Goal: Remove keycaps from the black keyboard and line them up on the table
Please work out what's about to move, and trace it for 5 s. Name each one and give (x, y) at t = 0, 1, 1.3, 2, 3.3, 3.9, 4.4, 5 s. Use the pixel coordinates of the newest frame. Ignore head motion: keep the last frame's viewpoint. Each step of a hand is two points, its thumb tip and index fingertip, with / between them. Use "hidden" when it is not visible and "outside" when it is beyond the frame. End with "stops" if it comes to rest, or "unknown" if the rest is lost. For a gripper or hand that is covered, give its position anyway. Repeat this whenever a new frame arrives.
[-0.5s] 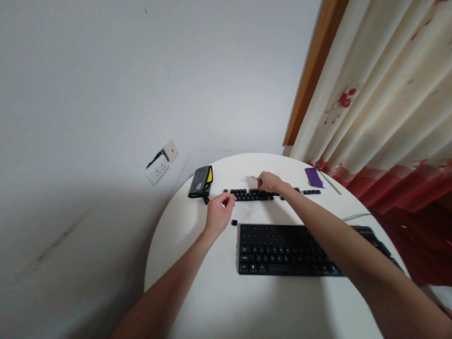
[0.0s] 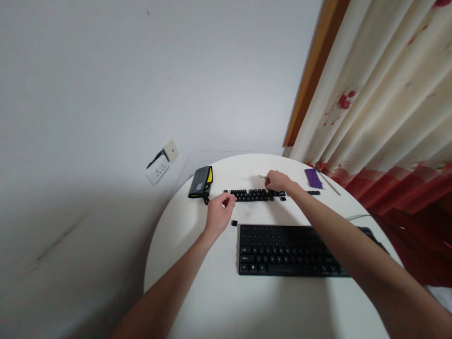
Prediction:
metal keycap puller: (264, 177) (272, 190) (269, 192) (272, 192) (273, 192) (295, 189) (281, 196) (281, 204)
small black keycap: (234, 223) (234, 223) (234, 223) (234, 223) (234, 223) (234, 223) (235, 223) (254, 212)
small black keycap: (283, 199) hidden hidden hidden (274, 197) (284, 198) (284, 200) (272, 207)
left hand: (233, 197)/(237, 202) (235, 197)/(239, 202) (235, 198)/(239, 202) (220, 190)/(225, 192) (224, 202)/(223, 203) (224, 202)/(221, 201) (234, 230)/(238, 223) (254, 209)/(257, 209)
right hand: (269, 189)/(267, 187) (276, 198)/(274, 199) (273, 199)/(272, 200) (273, 201)/(275, 199) (274, 201)/(273, 202) (293, 198)/(293, 198) (282, 205)/(282, 204) (272, 204)/(273, 210)

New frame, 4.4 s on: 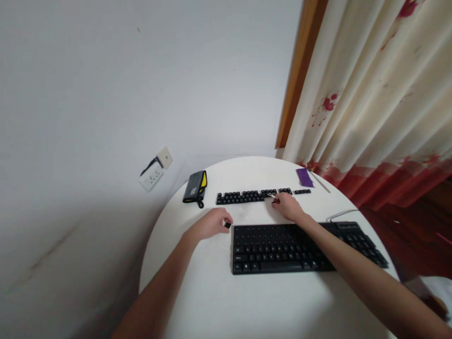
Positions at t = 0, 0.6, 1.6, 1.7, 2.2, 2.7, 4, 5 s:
metal keycap puller: (273, 197) (271, 205) (259, 206) (261, 206) (251, 215) (258, 207) (268, 216) (261, 220)
small black keycap: (227, 225) (245, 213) (242, 213) (241, 213) (239, 217) (241, 211) (243, 215) (251, 217)
small black keycap: (275, 201) (263, 207) (254, 221) (254, 221) (251, 219) (246, 209) (249, 216) (253, 221)
left hand: (228, 232)/(232, 226) (245, 211)/(248, 211) (243, 215)/(245, 211) (242, 216)/(244, 213) (241, 221)/(242, 217) (244, 213)/(247, 207) (247, 219)/(244, 214) (251, 224)/(251, 215)
right hand: (275, 205)/(274, 205) (263, 205)/(264, 211) (262, 211)/(258, 213) (262, 210)/(257, 212) (254, 220)/(254, 221) (246, 208)/(251, 216) (252, 219)/(251, 216) (253, 228)/(249, 214)

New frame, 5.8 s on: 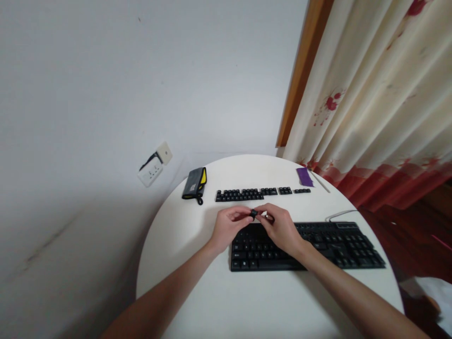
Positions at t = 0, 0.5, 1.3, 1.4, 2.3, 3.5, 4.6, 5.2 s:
metal keycap puller: (267, 216) (272, 220) (286, 208) (288, 207) (283, 201) (278, 203) (273, 192) (274, 193)
small black keycap: (252, 214) (253, 218) (240, 217) (241, 217) (239, 216) (265, 207) (265, 196) (267, 196)
small black keycap: (255, 213) (256, 216) (282, 213) (284, 210) (280, 209) (276, 208) (271, 197) (271, 196)
left hand: (252, 219)/(250, 213) (256, 226)/(249, 205) (242, 214)/(243, 215) (243, 215)/(244, 217) (240, 219)/(242, 218) (266, 211)/(264, 211) (267, 199)/(262, 193) (268, 198)/(269, 196)
right hand: (259, 217)/(253, 213) (259, 220)/(258, 218) (283, 215)/(283, 214) (285, 214)/(284, 213) (282, 211)/(281, 209) (279, 212)/(281, 210) (274, 200)/(273, 199) (274, 199)/(273, 199)

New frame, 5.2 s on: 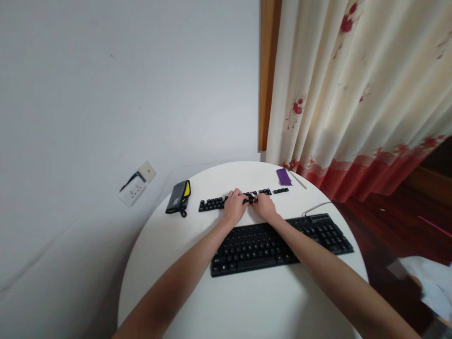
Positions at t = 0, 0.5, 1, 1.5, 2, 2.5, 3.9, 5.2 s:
metal keycap puller: (254, 197) (254, 196) (254, 195) (298, 184) (304, 191) (305, 192) (313, 191) (304, 194)
left hand: (248, 203)/(249, 200) (246, 203)/(249, 198) (246, 202)/(248, 196) (216, 204)/(213, 193) (250, 207)/(248, 188) (250, 204)/(247, 186) (241, 204)/(236, 186) (214, 213)/(191, 196)
right hand: (255, 203)/(255, 203) (254, 203)/(254, 203) (254, 203)/(253, 203) (287, 180)/(282, 188) (294, 184)/(284, 195) (296, 185)/(286, 197) (305, 183)/(294, 194) (296, 188)/(287, 199)

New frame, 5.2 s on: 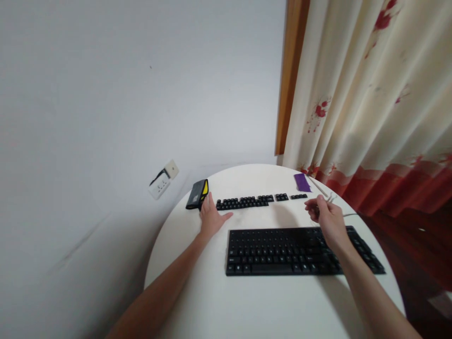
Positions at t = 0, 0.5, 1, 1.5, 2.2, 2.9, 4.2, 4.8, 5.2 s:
metal keycap puller: (327, 202) (327, 201) (293, 205) (258, 204) (255, 205) (347, 200) (251, 205) (257, 204) (283, 188)
left hand: (230, 212)/(210, 193) (224, 213)/(206, 198) (223, 215)/(207, 198) (223, 216)/(207, 198) (224, 217)/(208, 198) (219, 206)/(216, 196) (217, 205)/(219, 201) stops
right hand: (318, 194)/(307, 205) (316, 195)/(306, 205) (286, 208)/(281, 207) (259, 209)/(253, 204) (255, 209)/(250, 204) (337, 193)/(325, 202) (256, 211)/(249, 200) (261, 210)/(257, 200) (278, 187)/(275, 186)

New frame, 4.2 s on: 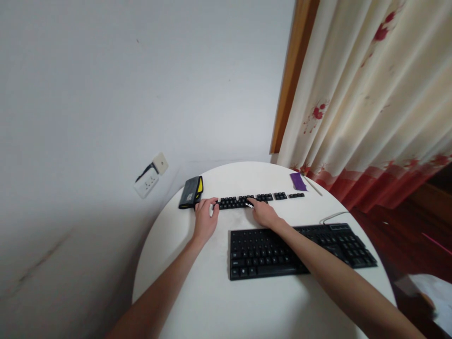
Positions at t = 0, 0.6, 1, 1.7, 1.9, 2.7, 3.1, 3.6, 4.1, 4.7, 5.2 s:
metal keycap puller: (250, 204) (257, 203) (286, 188) (322, 234) (327, 229) (323, 234) (325, 232) (323, 236) (280, 230) (275, 246) (276, 240)
wide black keycap: hidden hidden hidden hidden hidden hidden hidden (316, 238) (270, 231) (261, 243) (264, 243)
left hand: (216, 205)/(219, 200) (216, 204)/(217, 200) (214, 203)/(216, 198) (225, 206)/(225, 203) (224, 205)/(225, 202) (252, 245)/(257, 241) (252, 244)/(257, 240) (250, 244)/(257, 241) (255, 235)/(257, 220) (263, 247)/(262, 240) (264, 248)/(264, 242)
right hand: (256, 210)/(248, 199) (261, 209)/(256, 199) (281, 186)/(276, 184) (317, 233)/(319, 240) (326, 226)/(319, 231) (323, 222)/(322, 233) (313, 227)/(312, 237) (321, 223)/(321, 235) (281, 219)/(280, 228) (268, 245)/(264, 251) (272, 235)/(269, 243)

